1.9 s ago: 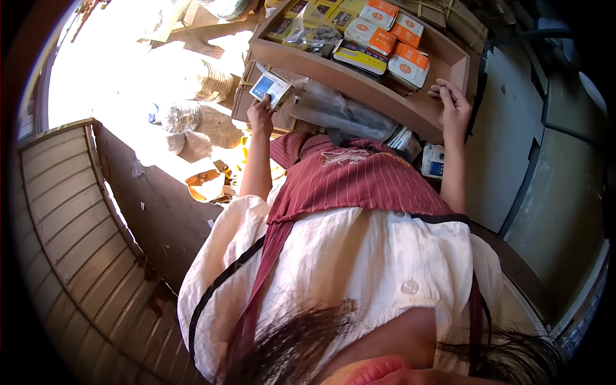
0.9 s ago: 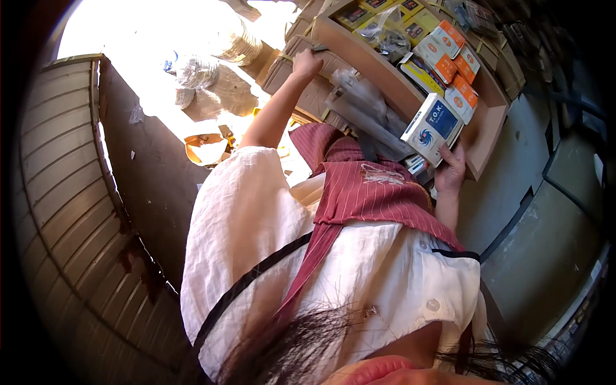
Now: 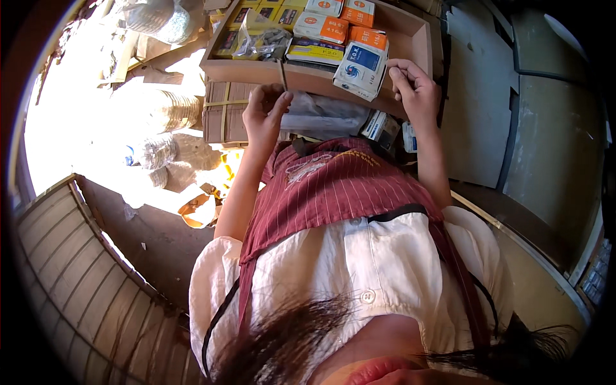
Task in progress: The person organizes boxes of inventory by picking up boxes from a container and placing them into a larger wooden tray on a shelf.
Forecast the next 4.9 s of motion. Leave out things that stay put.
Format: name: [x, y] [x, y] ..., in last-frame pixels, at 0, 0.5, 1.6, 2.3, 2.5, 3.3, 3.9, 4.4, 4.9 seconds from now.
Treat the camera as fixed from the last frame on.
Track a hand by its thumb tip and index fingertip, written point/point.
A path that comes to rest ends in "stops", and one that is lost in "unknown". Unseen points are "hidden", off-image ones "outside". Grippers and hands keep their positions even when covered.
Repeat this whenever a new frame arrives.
thin metal blade: [282, 75] [424, 93] [386, 91] [399, 90] [411, 87] [406, 85] [394, 65] [387, 59] hidden
left hand: [288, 94]/[283, 91] [350, 93]/[353, 86] [349, 85]/[344, 77] [350, 85]/[341, 76] [350, 84]/[341, 74] [354, 85]/[344, 74] [352, 88]/[341, 75] stops
right hand: [392, 73]/[389, 67] [414, 95]/[408, 97] [384, 99]/[386, 101] [396, 83]/[381, 88] [412, 74]/[393, 77] [411, 73]/[397, 78] [381, 64]/[383, 55] [377, 63]/[386, 52] [374, 55]/[381, 47]

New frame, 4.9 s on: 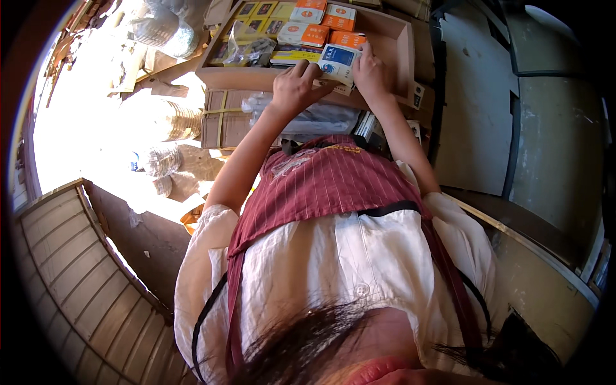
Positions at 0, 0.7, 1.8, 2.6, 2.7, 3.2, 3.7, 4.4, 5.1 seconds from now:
white and blue T.O.K. box: [338, 65] [338, 66] [341, 69] [349, 79] [339, 73] [279, 47] [290, 51] [295, 51] [293, 55]
white and blue T.O.K. box: [370, 129] [370, 129] [370, 129] [370, 129] [370, 129] [367, 131] [404, 148] [395, 23] [365, 33]
left hand: [333, 83]/[317, 75] [332, 85]/[314, 77] [332, 85]/[318, 72] [341, 92]/[331, 66] [329, 81]/[320, 62] [279, 57]/[261, 44] [296, 73]/[274, 47] [300, 75]/[279, 49] [305, 80]/[283, 53]
right hand: [355, 57]/[361, 48] [363, 64]/[362, 56] [362, 68]/[361, 64] [395, 102]/[394, 96] [417, 109]/[419, 105] [370, 130]/[389, 122] [409, 146]/[393, 137] outside/[385, 6] [361, 36]/[365, 31]

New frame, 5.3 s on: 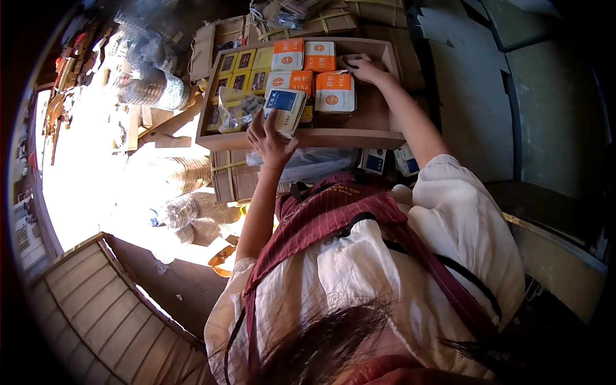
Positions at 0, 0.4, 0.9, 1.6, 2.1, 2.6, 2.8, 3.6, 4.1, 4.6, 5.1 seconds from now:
white and blue T.O.K. box: [284, 111] [281, 113] [281, 114] [281, 110] [279, 110] [341, 89] [375, 61] [264, 97] [280, 99] [277, 98] [282, 95]
white and blue T.O.K. box: [350, 63] [351, 63] [352, 65] [345, 64] [344, 66] [345, 64] [345, 64] [345, 60] [350, 64] [346, 63] [366, 63]
left hand: [300, 132]/[272, 111] [297, 133]/[271, 113] [298, 136]/[269, 115] [296, 134]/[269, 114] [291, 129]/[269, 111] [341, 125]/[329, 103] [300, 98]/[300, 90] [257, 95]/[261, 92] [279, 97]/[268, 91] stops
right hand: [346, 71]/[344, 62] [357, 83]/[343, 73] [356, 82]/[343, 62] [347, 72]/[338, 67] [357, 60]/[354, 52] [347, 86]/[346, 79] [376, 59]/[378, 54] [346, 61]/[346, 56] [363, 75]/[358, 60] [341, 76]/[350, 55] [364, 76]/[343, 69]

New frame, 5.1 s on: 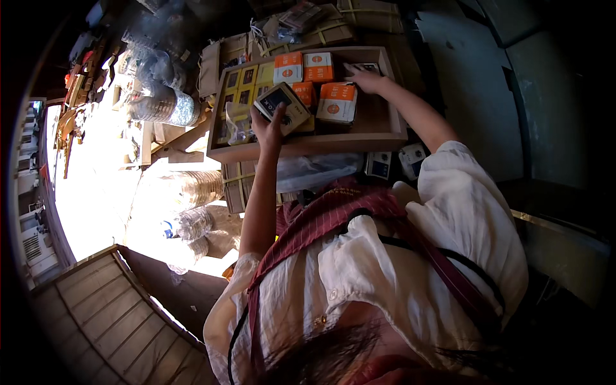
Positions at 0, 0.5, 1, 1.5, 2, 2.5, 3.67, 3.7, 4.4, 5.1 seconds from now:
white and blue T.O.K. box: [282, 108] [281, 110] [278, 110] [278, 110] [279, 108] [275, 107] [318, 82] [328, 76] [344, 74] [350, 72]
white and blue T.O.K. box: [362, 70] [357, 71] [360, 73] [357, 71] [356, 69] [354, 76] [294, 77] stops
left hand: [279, 106]/[268, 104] [278, 107]/[268, 105] [277, 107]/[266, 107] [276, 107]/[265, 106] [277, 105]/[265, 105] [273, 103]/[260, 106] [266, 106]/[280, 103] [267, 106]/[280, 103] [265, 110]/[263, 103] [340, 110]/[341, 98]
right hand: [361, 83]/[341, 79] [362, 83]/[346, 78] [374, 90]/[361, 81] [357, 81]/[353, 62] [353, 78]/[355, 58] [358, 85]/[344, 70] [325, 85]/[325, 82] [337, 75]/[335, 72] [348, 80]/[344, 68] [421, 123]/[418, 119]

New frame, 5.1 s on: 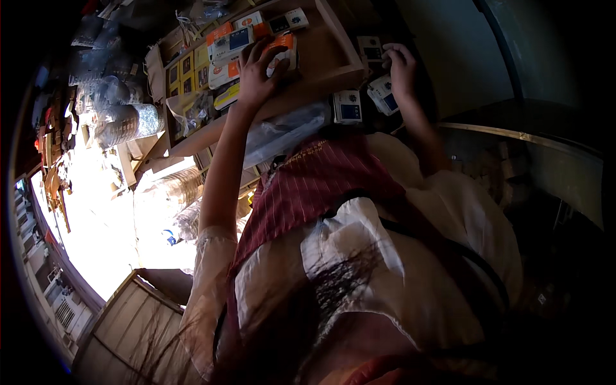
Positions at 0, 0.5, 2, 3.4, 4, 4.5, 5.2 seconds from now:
white and blue T.O.K. box: [347, 107] [342, 107] [348, 108] [296, 36] [299, 37] [300, 41] [302, 43]
left hand: [284, 62]/[282, 49] [292, 71]/[291, 53] [296, 70]/[294, 53] [296, 64]/[293, 50] [221, 85]/[212, 77] [227, 89]/[220, 82] [219, 89]/[203, 81]
right hand: [383, 53]/[378, 49] [330, 114]/[339, 93] [338, 119]/[351, 97] [301, 45]/[308, 29] [308, 47]/[308, 44] [310, 49]/[306, 38] [351, 85]/[357, 63]

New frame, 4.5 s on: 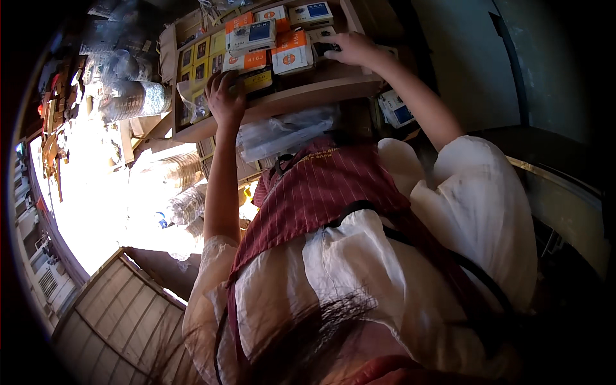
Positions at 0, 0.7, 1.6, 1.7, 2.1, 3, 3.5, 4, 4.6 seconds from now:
white and blue T.O.K. box: [389, 60] [389, 60] [389, 60] [387, 52] [392, 13] [322, 30] [321, 38] [329, 38] [329, 38]
left hand: [242, 79]/[236, 71] [234, 78]/[219, 68] [227, 85]/[218, 78] [225, 89]/[217, 83] [226, 89]/[223, 83] [229, 81]/[224, 74] [228, 82]/[223, 76] [226, 81]/[216, 74] [223, 88]/[216, 80]
right hand: [331, 52]/[329, 40] [365, 92]/[374, 72] [378, 41]/[389, 30] [377, 60]/[384, 45] [381, 23]/[383, 7] [337, 55]/[324, 38] [327, 54]/[305, 28] [367, 67]/[371, 52] [387, 58]/[388, 34]

